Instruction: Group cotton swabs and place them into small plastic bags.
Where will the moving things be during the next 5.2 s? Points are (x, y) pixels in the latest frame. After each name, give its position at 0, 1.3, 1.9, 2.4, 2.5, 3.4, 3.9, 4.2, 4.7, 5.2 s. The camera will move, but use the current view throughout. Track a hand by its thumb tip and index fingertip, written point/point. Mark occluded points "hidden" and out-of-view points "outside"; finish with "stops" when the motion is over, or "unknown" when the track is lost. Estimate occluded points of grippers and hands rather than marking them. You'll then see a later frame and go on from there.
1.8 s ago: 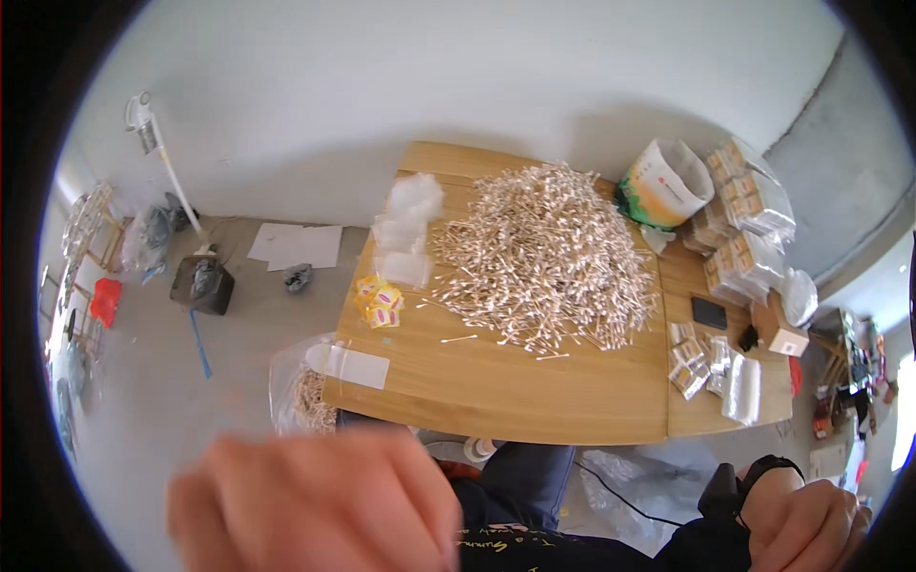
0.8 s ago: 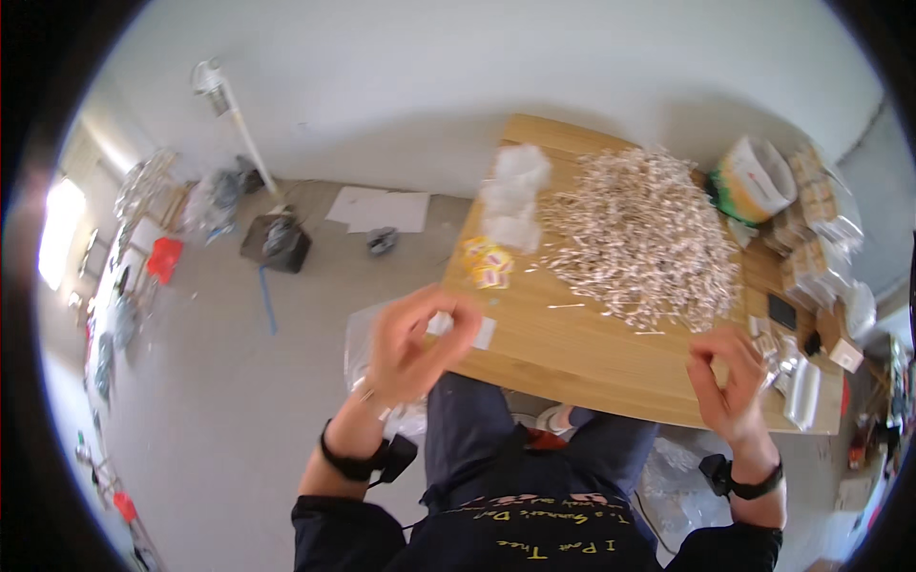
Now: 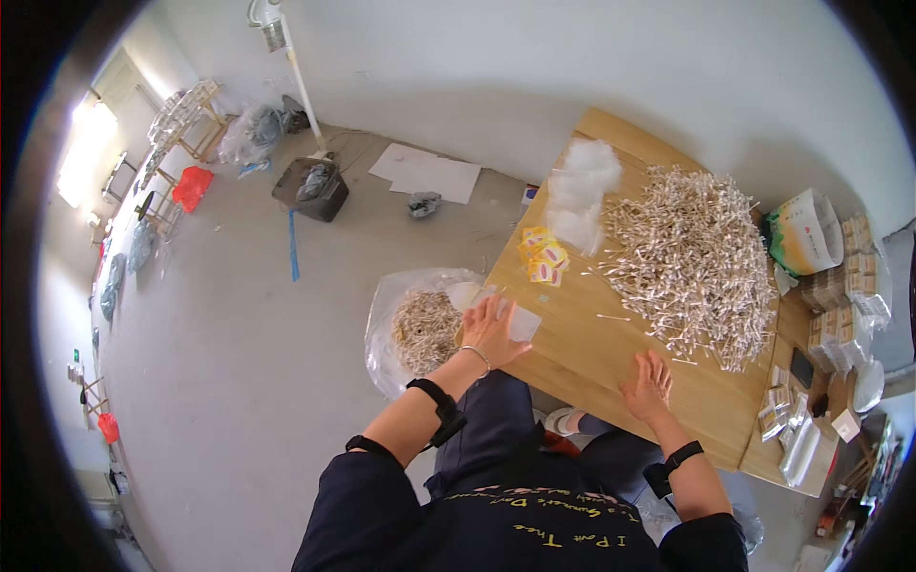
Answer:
small clear plastic bag: hidden (595, 203) (513, 320) (470, 281) (469, 287) (454, 306) (443, 286) (432, 282) (439, 279) (441, 285)
left hand: (524, 343)/(512, 298) (576, 216)/(580, 210) (497, 337)/(511, 311) (487, 302)/(478, 292) (476, 301)/(470, 295) (450, 304)/(447, 299) (444, 314)/(435, 305) (435, 303)/(438, 305) (445, 301)/(444, 303) (456, 311)/(448, 308)
right hand: (624, 388)/(641, 355) (621, 384)/(634, 354) (536, 309)/(534, 315) (489, 280)/(495, 288) (478, 287)/(483, 295) (466, 299)/(469, 306) (465, 308)/(467, 306) (467, 285)/(466, 282) (468, 286)/(467, 284) (472, 288)/(476, 286)

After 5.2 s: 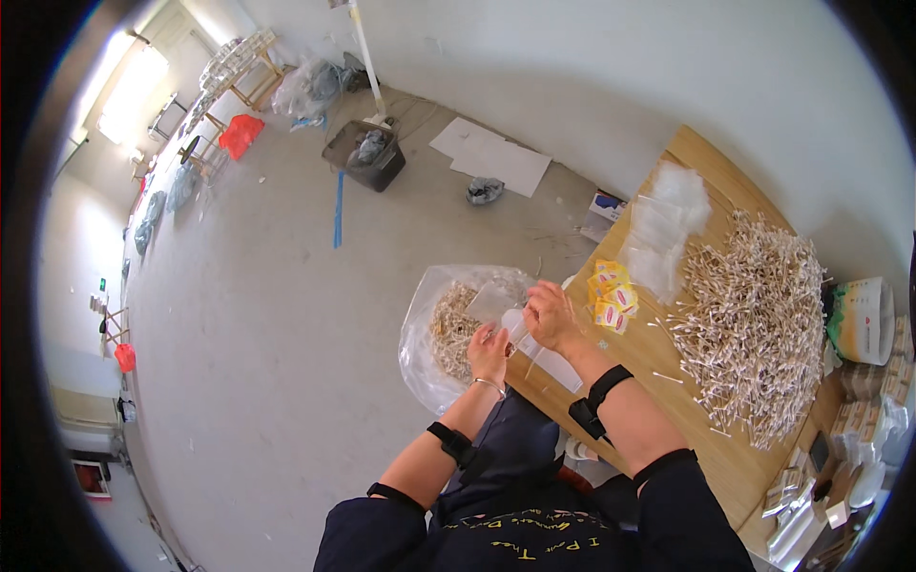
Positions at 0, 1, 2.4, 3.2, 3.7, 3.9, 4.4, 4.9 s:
small clear plastic bag: (495, 307) (504, 310) (529, 335) stops
right hand: (527, 310)/(531, 307) (528, 311)/(531, 311) (728, 374)/(744, 360) (715, 404)/(744, 384) (674, 401)/(697, 377) (695, 400)/(720, 378) (694, 416)/(713, 396) (654, 414)/(678, 387)

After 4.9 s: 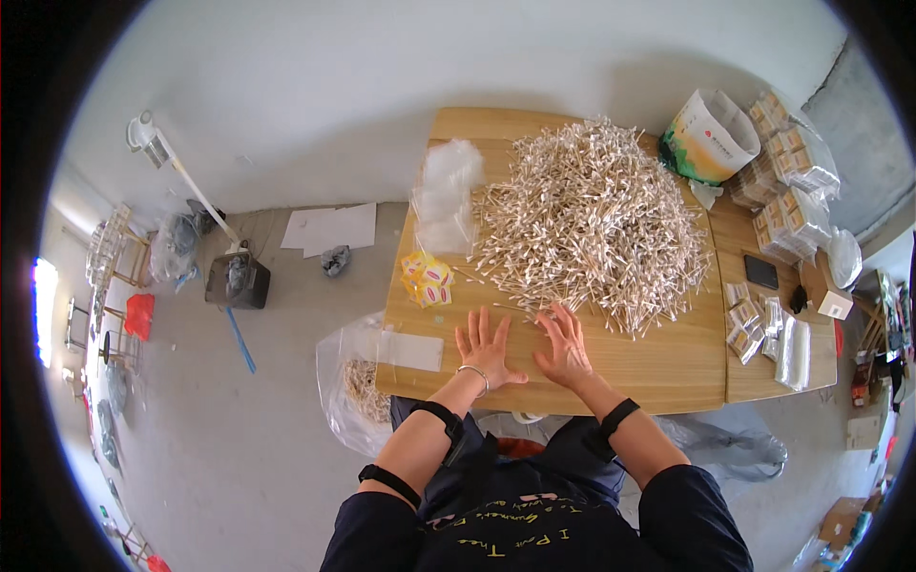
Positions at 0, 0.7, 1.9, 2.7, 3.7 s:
small bunch of cotton swabs: hidden (533, 322) (523, 335) (522, 337) (510, 350)
right hand: (541, 349)/(545, 313) (542, 349)/(547, 317) (555, 358)/(574, 323) (543, 344)/(536, 334) (528, 330)/(526, 324)

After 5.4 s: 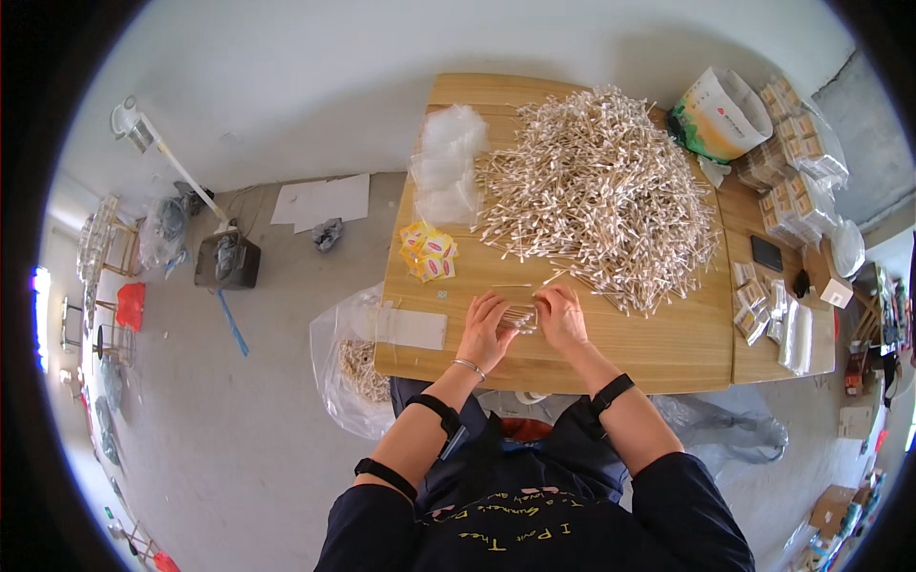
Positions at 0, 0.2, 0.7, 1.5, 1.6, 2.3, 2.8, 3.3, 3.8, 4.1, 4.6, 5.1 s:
left hand: (514, 331)/(509, 304) (512, 332)/(506, 306) (512, 333)/(502, 302) (499, 323)/(498, 298) (490, 318)/(491, 294) (511, 336)/(508, 306) (513, 334)/(497, 292) (518, 337)/(506, 296) (532, 342)/(512, 290) (513, 336)/(487, 287) (497, 344)/(471, 293) (490, 340)/(473, 294)
right hand: (539, 307)/(536, 298) (541, 309)/(542, 305) (522, 287)/(520, 277) (533, 329)/(535, 306) (504, 343)/(512, 307) (559, 288)/(567, 279) (551, 307)/(552, 289) (533, 317)/(536, 283) (554, 320)/(553, 292) (540, 309)/(539, 303) (540, 306)/(539, 300) (550, 334)/(546, 329)

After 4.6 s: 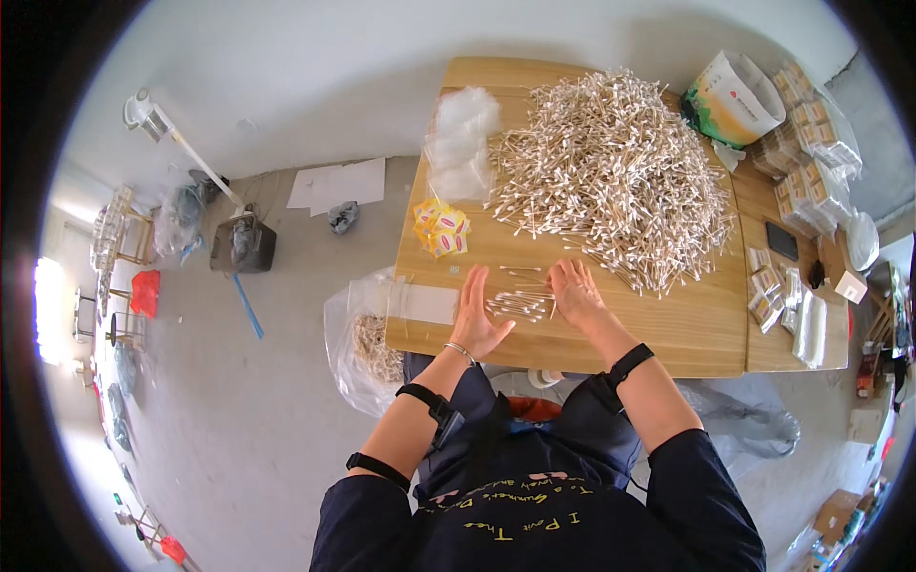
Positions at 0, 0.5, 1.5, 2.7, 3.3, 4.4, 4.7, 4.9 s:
single cotton swab: hidden hidden (499, 303) (475, 323) hidden hidden hidden hidden
left hand: (510, 322)/(484, 269) (502, 317)/(486, 270) (493, 303)/(493, 301) (472, 328)/(478, 326) (405, 336)/(383, 307) (500, 299)/(491, 260) (501, 291)/(496, 262) (484, 281)/(480, 261)
right hand: (553, 284)/(553, 279) (563, 313)/(559, 308) (506, 310)/(509, 310) (491, 342)/(497, 339) (538, 315)/(556, 274) (548, 291)/(546, 268) (540, 289)/(539, 264) (530, 302)/(526, 290)

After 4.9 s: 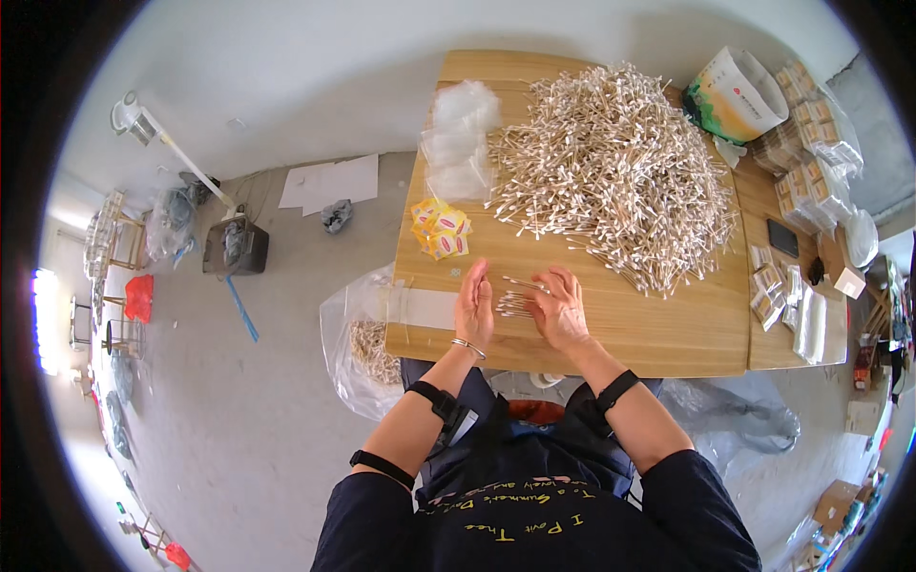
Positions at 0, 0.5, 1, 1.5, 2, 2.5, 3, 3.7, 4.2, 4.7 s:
right hand: (534, 303)/(530, 291) (536, 320)/(537, 314) (524, 327)/(533, 287) (529, 303)/(532, 263) (565, 278)/(569, 256) (536, 280)/(538, 258) (544, 285)/(544, 259) (518, 282)/(517, 278) (530, 285)/(533, 255) (496, 311)/(513, 271)

